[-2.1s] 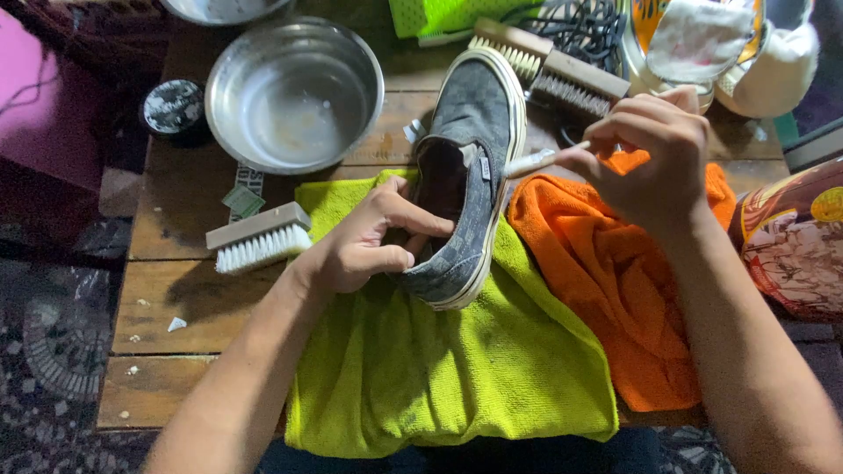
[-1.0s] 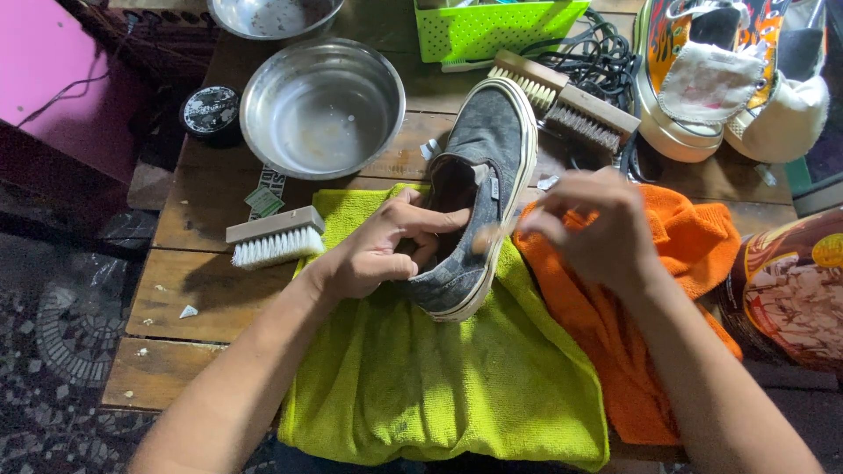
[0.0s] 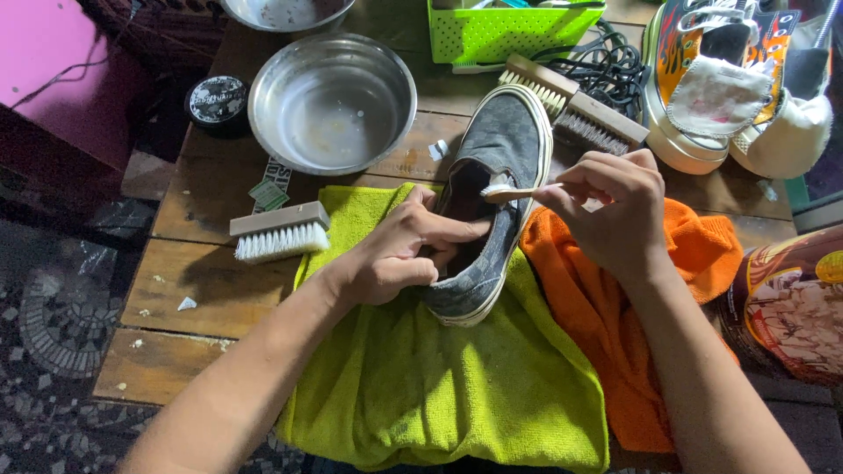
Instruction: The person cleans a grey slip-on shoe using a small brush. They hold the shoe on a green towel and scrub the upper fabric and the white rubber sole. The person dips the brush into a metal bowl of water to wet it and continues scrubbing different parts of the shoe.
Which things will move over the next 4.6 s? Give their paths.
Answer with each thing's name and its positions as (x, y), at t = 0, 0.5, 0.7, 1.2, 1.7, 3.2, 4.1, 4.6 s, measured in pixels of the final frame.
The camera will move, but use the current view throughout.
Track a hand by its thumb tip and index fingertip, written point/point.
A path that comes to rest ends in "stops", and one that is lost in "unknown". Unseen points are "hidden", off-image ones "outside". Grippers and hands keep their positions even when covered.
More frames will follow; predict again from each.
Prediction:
small wooden toothbrush: (529, 194) (558, 196) (561, 164) (545, 176) (548, 181) (546, 207) (543, 203) (595, 161)
left hand: (433, 284)/(507, 224) (432, 272)/(514, 229) (434, 271)/(516, 227) (439, 275)/(515, 235) (438, 277)/(515, 241) (441, 274)/(519, 236) (428, 278)/(485, 259) (417, 275)/(487, 226)
right hand: (538, 184)/(554, 190) (568, 182)/(576, 204) (566, 163)/(589, 181) (549, 173)/(574, 190) (547, 177)/(571, 194) (545, 200)/(576, 209) (553, 191)/(568, 208) (609, 157)/(613, 188)

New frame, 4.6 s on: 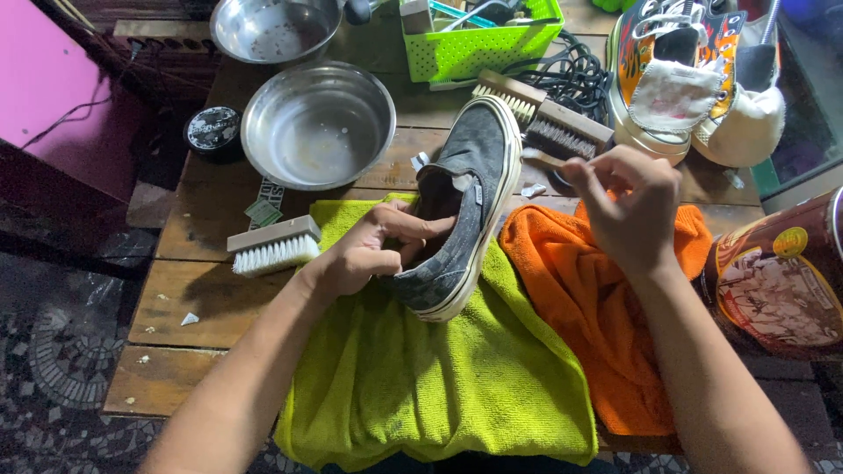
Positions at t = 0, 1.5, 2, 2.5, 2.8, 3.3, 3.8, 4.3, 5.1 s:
grey slip-on shoe: (461, 207) (448, 203) (469, 217) (573, 229) (659, 158) (468, 298) (446, 294) (452, 279) (446, 268)
small wooden toothbrush: (560, 162) (559, 147) (551, 150) (579, 124) (628, 178) (560, 138) (554, 182) (534, 202) (499, 248)
left hand: (401, 276)/(463, 227) (409, 222)/(456, 192) (403, 261)/(428, 250) (539, 182)/(552, 189) (711, 126)/(639, 115) (502, 216)/(492, 228) (467, 239)/(487, 196) (460, 241)/(483, 179) (451, 231)/(486, 188)
right hand: (570, 157)/(580, 185) (568, 152)/(584, 157) (571, 156)/(577, 160) (598, 140)/(605, 147) (609, 151)/(614, 135) (583, 145)/(586, 148) (573, 170)/(567, 184) (537, 199)/(559, 195) (502, 248)/(535, 245)

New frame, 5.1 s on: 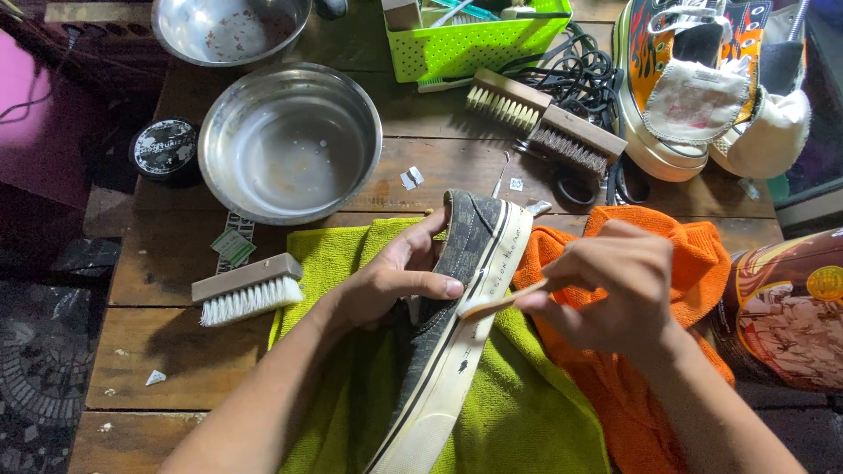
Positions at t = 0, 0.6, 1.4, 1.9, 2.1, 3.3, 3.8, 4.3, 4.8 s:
grey slip-on shoe: (452, 327) (450, 327) (449, 325) (451, 332) (452, 333) (455, 336) (456, 342) (447, 353) (444, 368)
small wooden toothbrush: (511, 300) (563, 220) (521, 268) (515, 267) (540, 215) (483, 297) (522, 228) (534, 155) (341, 164)
left hand: (457, 289)/(493, 224) (457, 287)/(492, 228) (454, 287)/(488, 226) (456, 288)/(490, 236) (452, 276)/(486, 244) (446, 243)/(461, 222) (456, 250)/(487, 258) (457, 275)/(458, 283) (459, 298)/(455, 293)
right hand: (517, 307)/(551, 292) (563, 218)/(598, 234) (524, 277)/(561, 264) (533, 267)/(537, 256) (555, 224)/(554, 220) (502, 302)/(520, 291) (534, 233)/(554, 235) (559, 178)/(554, 167) (393, 164)/(353, 155)

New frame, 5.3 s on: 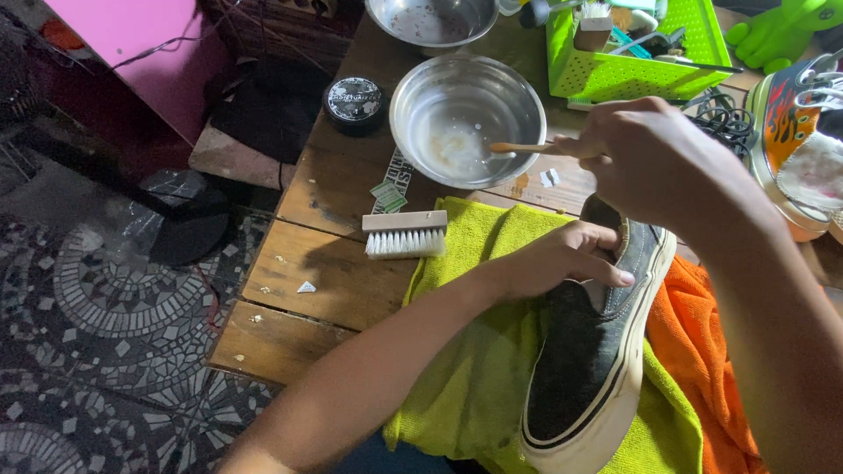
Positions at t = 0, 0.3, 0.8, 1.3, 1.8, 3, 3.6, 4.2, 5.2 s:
grey slip-on shoe: (599, 336) (604, 337) (594, 366) (588, 351) (601, 322) (593, 332) (606, 332) (600, 334) (596, 345)
small wooden toothbrush: (533, 147) (552, 175) (520, 222) (545, 208) (753, 260) (715, 276) (674, 272) (670, 265) (636, 320)
left hand: (633, 283)/(631, 277) (642, 302)/(648, 287) (626, 308)/(629, 295) (609, 299)/(633, 274) (628, 252)/(590, 271) (622, 294)/(647, 255) (615, 304)/(658, 252) (596, 297)/(648, 256) (593, 307)/(648, 264)
right hand: (606, 164)/(587, 167) (628, 184)/(587, 187) (580, 233)/(565, 241) (605, 203)/(570, 209) (796, 229)/(760, 272) (744, 262)/(728, 273) (696, 264)/(725, 273) (697, 265)/(729, 272) (653, 316)/(688, 312)

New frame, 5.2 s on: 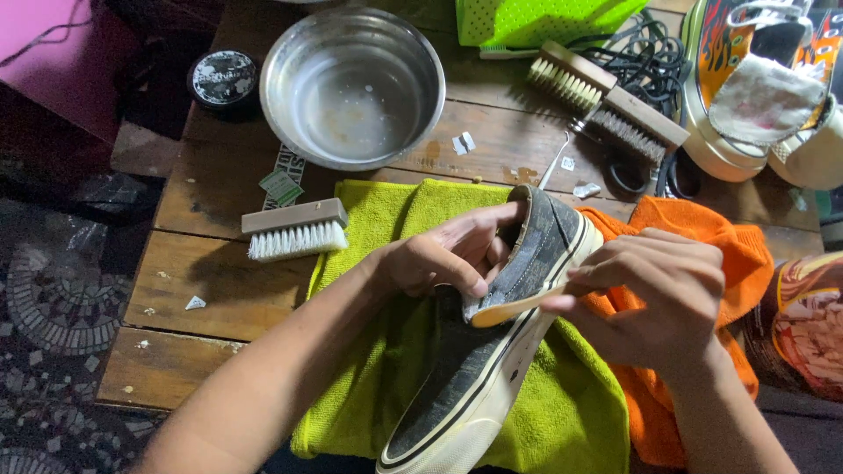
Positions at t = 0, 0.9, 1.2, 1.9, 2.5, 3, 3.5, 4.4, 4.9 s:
small wooden toothbrush: (524, 304) (551, 278) (572, 249) (570, 260) (567, 266) (599, 235) (567, 255) (596, 217) (588, 219)
left hand: (481, 294)/(550, 234) (484, 293)/(555, 230) (483, 291)/(549, 217) (486, 295)/(556, 231) (478, 291)/(553, 235) (475, 287)/(550, 229) (473, 287)/(547, 231) (483, 295)/(556, 238) (500, 309)/(561, 219)
right hand: (538, 300)/(580, 289) (576, 260)/(604, 270) (598, 242)/(624, 244) (587, 254)/(620, 258) (580, 259)/(616, 258) (613, 229)/(643, 234) (591, 245)/(622, 252) (620, 204)/(640, 212) (603, 209)/(618, 207)

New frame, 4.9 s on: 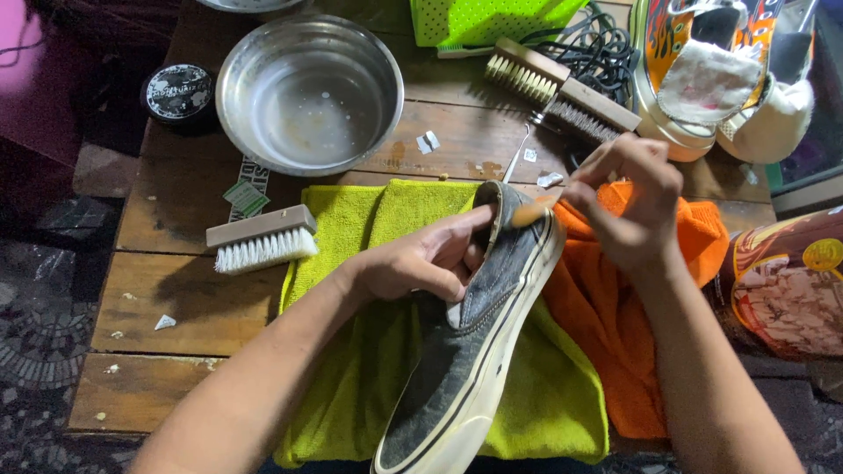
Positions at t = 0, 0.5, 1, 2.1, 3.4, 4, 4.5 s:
small wooden toothbrush: (548, 201) (531, 221) (538, 214) (540, 208) (503, 288) (516, 274) (554, 220)
left hand: (468, 296)/(524, 203) (469, 296)/(520, 226) (464, 293)/(525, 225) (449, 290)/(519, 219) (452, 293)/(519, 221) (451, 292)/(521, 223) (446, 286)/(508, 206)
right hand: (560, 190)/(576, 187) (547, 210)/(568, 207) (551, 212)/(576, 199) (558, 211)/(583, 205) (514, 284)/(542, 267) (526, 259)/(556, 262) (565, 213)/(600, 210)

